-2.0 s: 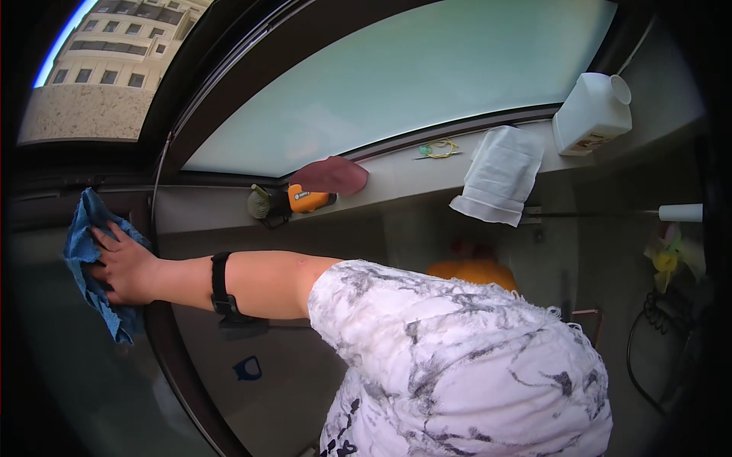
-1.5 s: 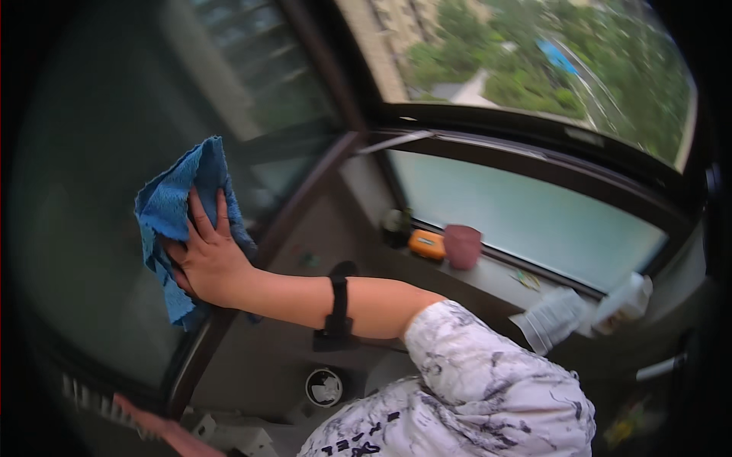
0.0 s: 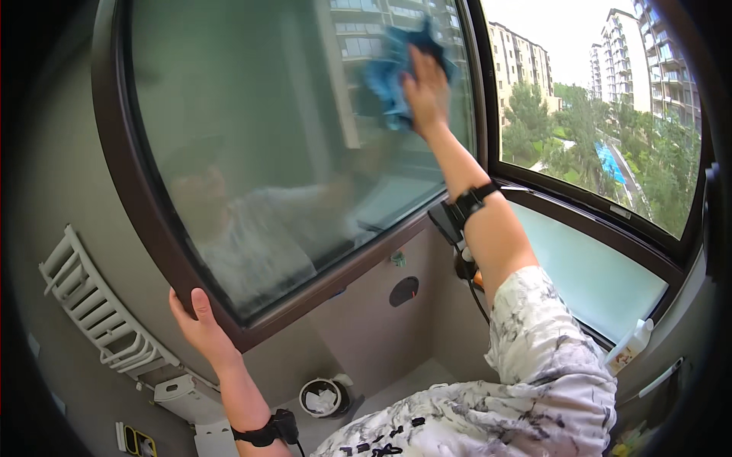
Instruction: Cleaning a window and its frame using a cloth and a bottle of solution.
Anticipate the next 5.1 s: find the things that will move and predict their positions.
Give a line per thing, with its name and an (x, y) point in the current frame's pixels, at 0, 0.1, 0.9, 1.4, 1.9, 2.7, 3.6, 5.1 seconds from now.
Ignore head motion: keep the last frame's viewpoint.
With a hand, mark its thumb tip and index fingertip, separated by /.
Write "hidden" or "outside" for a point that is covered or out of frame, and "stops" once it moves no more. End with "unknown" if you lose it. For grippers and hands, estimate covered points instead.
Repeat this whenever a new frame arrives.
blue cleaning cloth: (406, 75) (446, 106) (322, 91) outside outside (457, 74) outside (320, 258)
left hand: (191, 287)/(179, 277) (194, 282)/(182, 273) (174, 292)/(168, 279) (179, 305)/(161, 305) (161, 312)/(155, 313) (156, 307)/(149, 314) (219, 308)/(196, 292) (154, 285)/(170, 270)
right hand: (401, 81)/(416, 53) (424, 108)/(451, 90) (300, 118)/(312, 71) outside outside (455, 81)/(453, 57) outside (328, 279)/(309, 280)

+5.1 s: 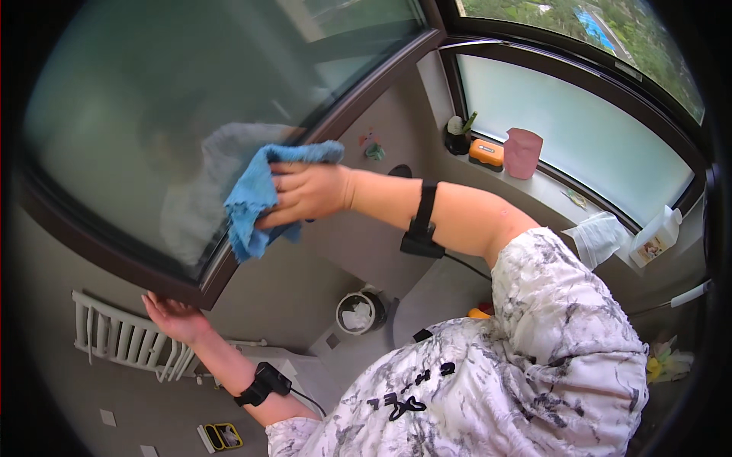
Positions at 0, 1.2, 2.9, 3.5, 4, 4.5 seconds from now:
blue cleaning cloth: (265, 194) (417, 64) (430, 87) (278, 220) (239, 308) (307, 277)
left hand: (143, 300)/(151, 276) (139, 308)/(141, 287) (134, 310)/(132, 292) (122, 279)/(132, 252) (125, 270)/(135, 245) (166, 299)/(166, 281)
right hand: (284, 212)/(262, 224) (429, 55)/(416, 38) (438, 69)/(432, 62) (276, 202)/(258, 205) (224, 276)/(214, 296) (288, 251)/(276, 264)

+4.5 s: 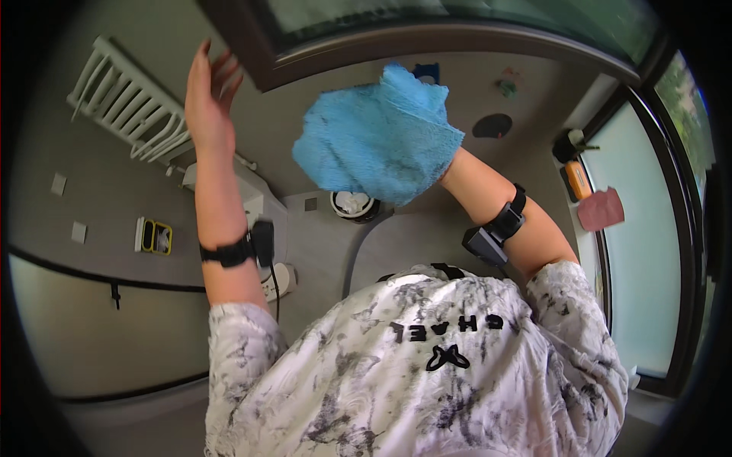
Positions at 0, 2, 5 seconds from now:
blue cleaning cloth: (380, 137) (424, 98) hidden
left hand: (200, 64)/(213, 48) (140, 46)/(161, 34) (189, 2)/outside
right hand: (384, 98)/(357, 102) (444, 64)/(421, 63) unknown

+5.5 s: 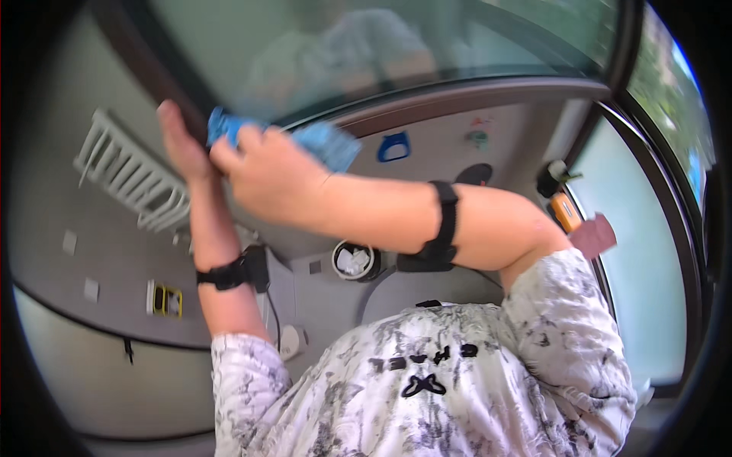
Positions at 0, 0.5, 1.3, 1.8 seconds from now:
blue cleaning cloth: (292, 139) (434, 97) (595, 81) (395, 22)
left hand: (163, 114)/(181, 100) (141, 130)/(161, 106) (137, 138)/(154, 116) (147, 123)/(166, 103)
right hand: (248, 185)/(247, 172) (422, 120)/(413, 102) (602, 83)/(604, 71) (389, 48)/(381, 25)

